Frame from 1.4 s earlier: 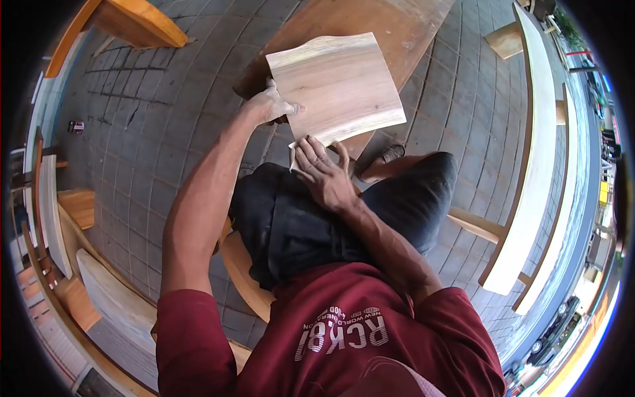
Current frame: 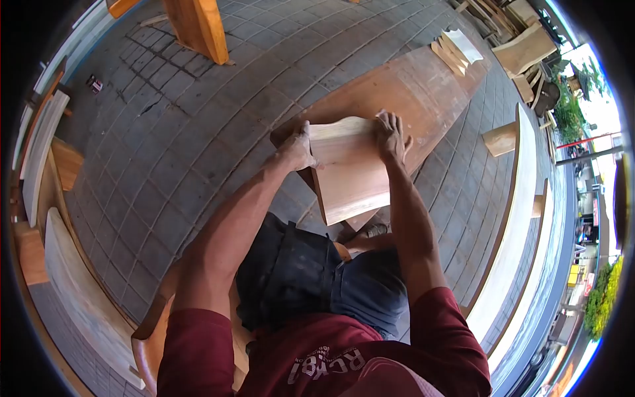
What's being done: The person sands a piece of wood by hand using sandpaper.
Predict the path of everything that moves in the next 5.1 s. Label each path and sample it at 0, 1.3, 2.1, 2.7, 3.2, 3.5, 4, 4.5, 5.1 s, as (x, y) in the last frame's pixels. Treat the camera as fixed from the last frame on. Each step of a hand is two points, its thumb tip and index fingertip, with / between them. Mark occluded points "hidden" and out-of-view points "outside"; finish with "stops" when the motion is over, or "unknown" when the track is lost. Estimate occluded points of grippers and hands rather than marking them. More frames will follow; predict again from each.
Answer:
folded piece of sandpaper: (382, 122) (344, 130) (334, 127) (341, 144) (324, 159) (388, 146) (395, 152) (390, 159) (382, 154)
right hand: (370, 129)/(371, 117) (339, 145)/(335, 127) (334, 143)/(324, 129) (344, 159)/(334, 143) (336, 173)/(324, 153) (379, 158)/(376, 143) (384, 163)/(385, 148) (387, 177)/(378, 159) (381, 168)/(376, 152)

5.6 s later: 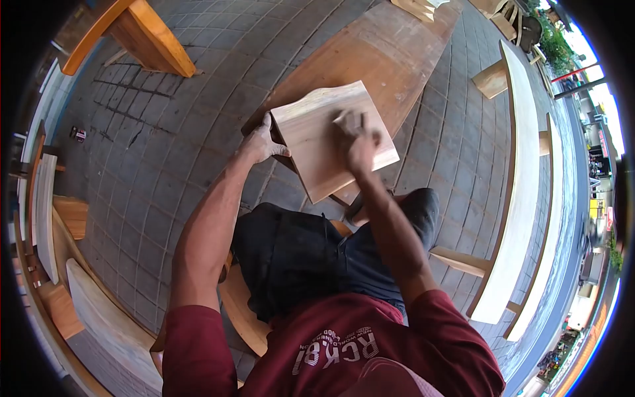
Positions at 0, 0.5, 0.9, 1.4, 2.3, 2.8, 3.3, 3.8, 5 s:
folded piece of sandpaper: (345, 123) (371, 126) (350, 140) (331, 163) (317, 184) (329, 172) (414, 160) (393, 179) (398, 179)
left hand: (290, 154)/(265, 109) (290, 157)/(265, 111) (290, 157)/(265, 111) (291, 158)/(267, 109) (291, 156)/(265, 108) (289, 153)/(266, 106) (335, 199)/(350, 165) (292, 168)/(304, 130) (301, 190)/(296, 127)
right hand: (340, 136)/(337, 119) (365, 146)/(357, 123) (352, 157)/(342, 146) (337, 184)/(331, 163) (320, 201)/(321, 181) (329, 188)/(328, 169) (406, 162)/(409, 152) (392, 177)/(392, 171) (389, 179)/(393, 183)

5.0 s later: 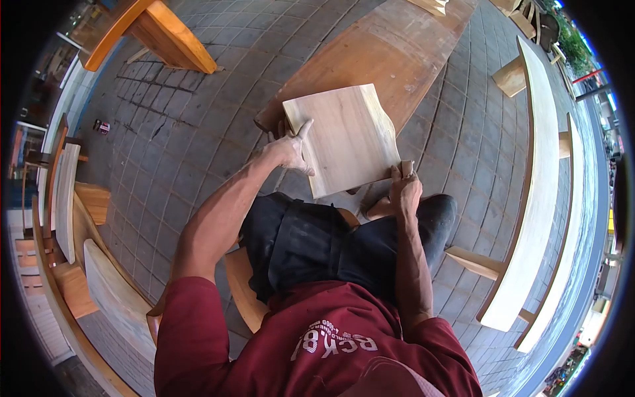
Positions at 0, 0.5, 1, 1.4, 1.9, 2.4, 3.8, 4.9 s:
pale square live-edge wood piece: (343, 139) (347, 136) (351, 140) (351, 141) (351, 129) stops
folded piece of sandpaper: (406, 169) (391, 195) (386, 179) (391, 180) (408, 152) (364, 153) (351, 163) (335, 187)
left hand: (309, 177)/(305, 118) (304, 162)/(300, 117) (307, 145)/(301, 108) (302, 172)/(311, 119) (319, 161)/(312, 115) (339, 157)/(335, 115) (350, 152)/(353, 141) (327, 152)/(330, 121)
right hand: (396, 168)/(401, 173) (382, 191)/(375, 194) (379, 183)/(378, 171) (399, 177)/(397, 170) (404, 152)/(403, 144) (360, 158)/(358, 148) (353, 159)/(353, 158) (336, 192)/(331, 167)

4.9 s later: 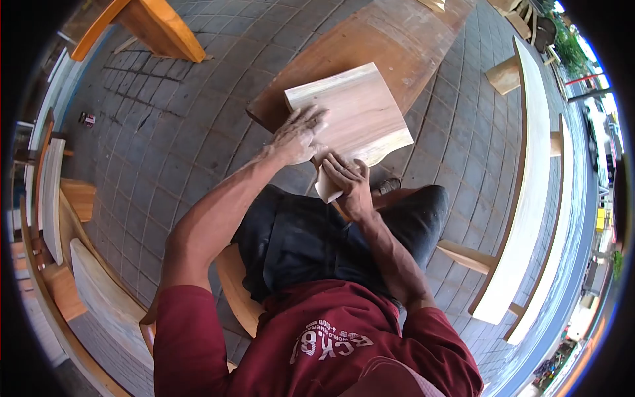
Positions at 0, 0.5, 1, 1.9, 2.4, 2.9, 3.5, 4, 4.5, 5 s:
folded piece of sandpaper: (331, 182) (340, 182) (341, 180) (357, 141) (368, 128) (375, 118) (351, 126) (363, 117) (378, 105) (372, 102)
left hand: (323, 144)/(328, 112) (321, 149)/(317, 108) stops
right hand: (333, 187)/(328, 160) (350, 185)/(344, 159) (350, 183)/(347, 155) (367, 156)/(361, 132) (373, 139)/(365, 120) (376, 131)/(374, 110) (360, 138)/(354, 117) (371, 129)/(365, 109) (375, 115)/(372, 97) (371, 116)/(368, 95)

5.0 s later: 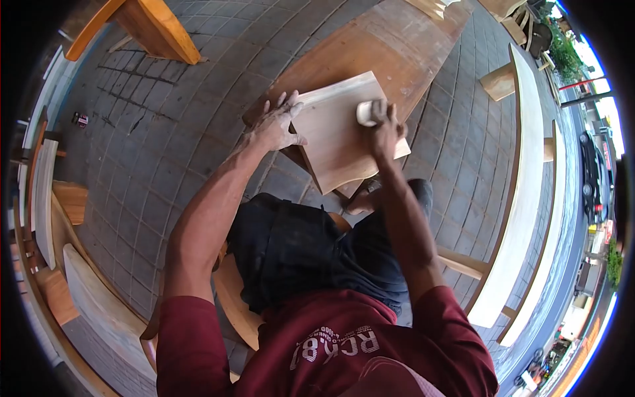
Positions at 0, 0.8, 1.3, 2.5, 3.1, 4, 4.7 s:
folded piece of sandpaper: (370, 112) (324, 132) (303, 124) (359, 75) (356, 78) (319, 121) (380, 94)
left hand: (303, 145)/(298, 101) (300, 149)/(297, 101) (304, 148)/(287, 89) (302, 148)/(295, 91) (302, 148)/(291, 91) stops
right hand: (369, 126)/(367, 105) (337, 138)/(321, 119) (311, 131)/(300, 113) (359, 83)/(351, 71) (358, 86)/(352, 71) (323, 130)/(310, 113) (375, 104)/(367, 90)

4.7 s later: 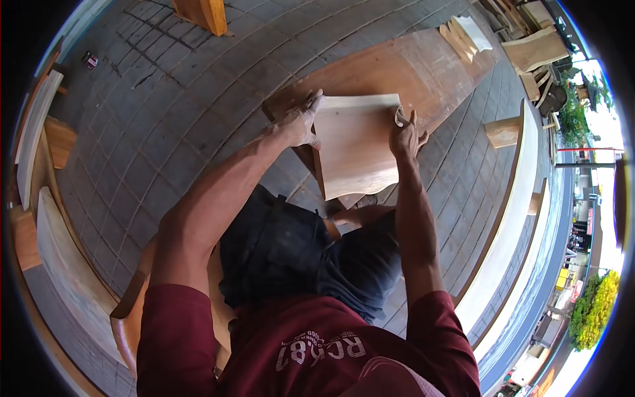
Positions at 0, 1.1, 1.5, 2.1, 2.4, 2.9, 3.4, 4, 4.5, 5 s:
folded piece of sandpaper: (401, 118) (404, 118) (344, 133) (371, 134) (348, 135) (370, 144) (381, 171) (342, 197) (349, 180) (396, 182)
left hand: (318, 150)/(319, 88) (317, 150)/(319, 90) (317, 147)/(321, 89) (314, 150)/(323, 89) (313, 150)/(321, 89) (314, 149)/(324, 89) (314, 158)/(332, 110) (323, 170)/(339, 124) (325, 142)/(337, 124) (323, 138)/(338, 123)
right hand: (394, 127)/(389, 111) (394, 128)/(392, 112) (350, 138)/(339, 120) (372, 144)/(366, 122) (358, 148)/(359, 120) (371, 156)/(382, 128) (379, 181)/(390, 158) (348, 203)/(356, 177) (351, 192)/(363, 164) (383, 186)/(390, 167)

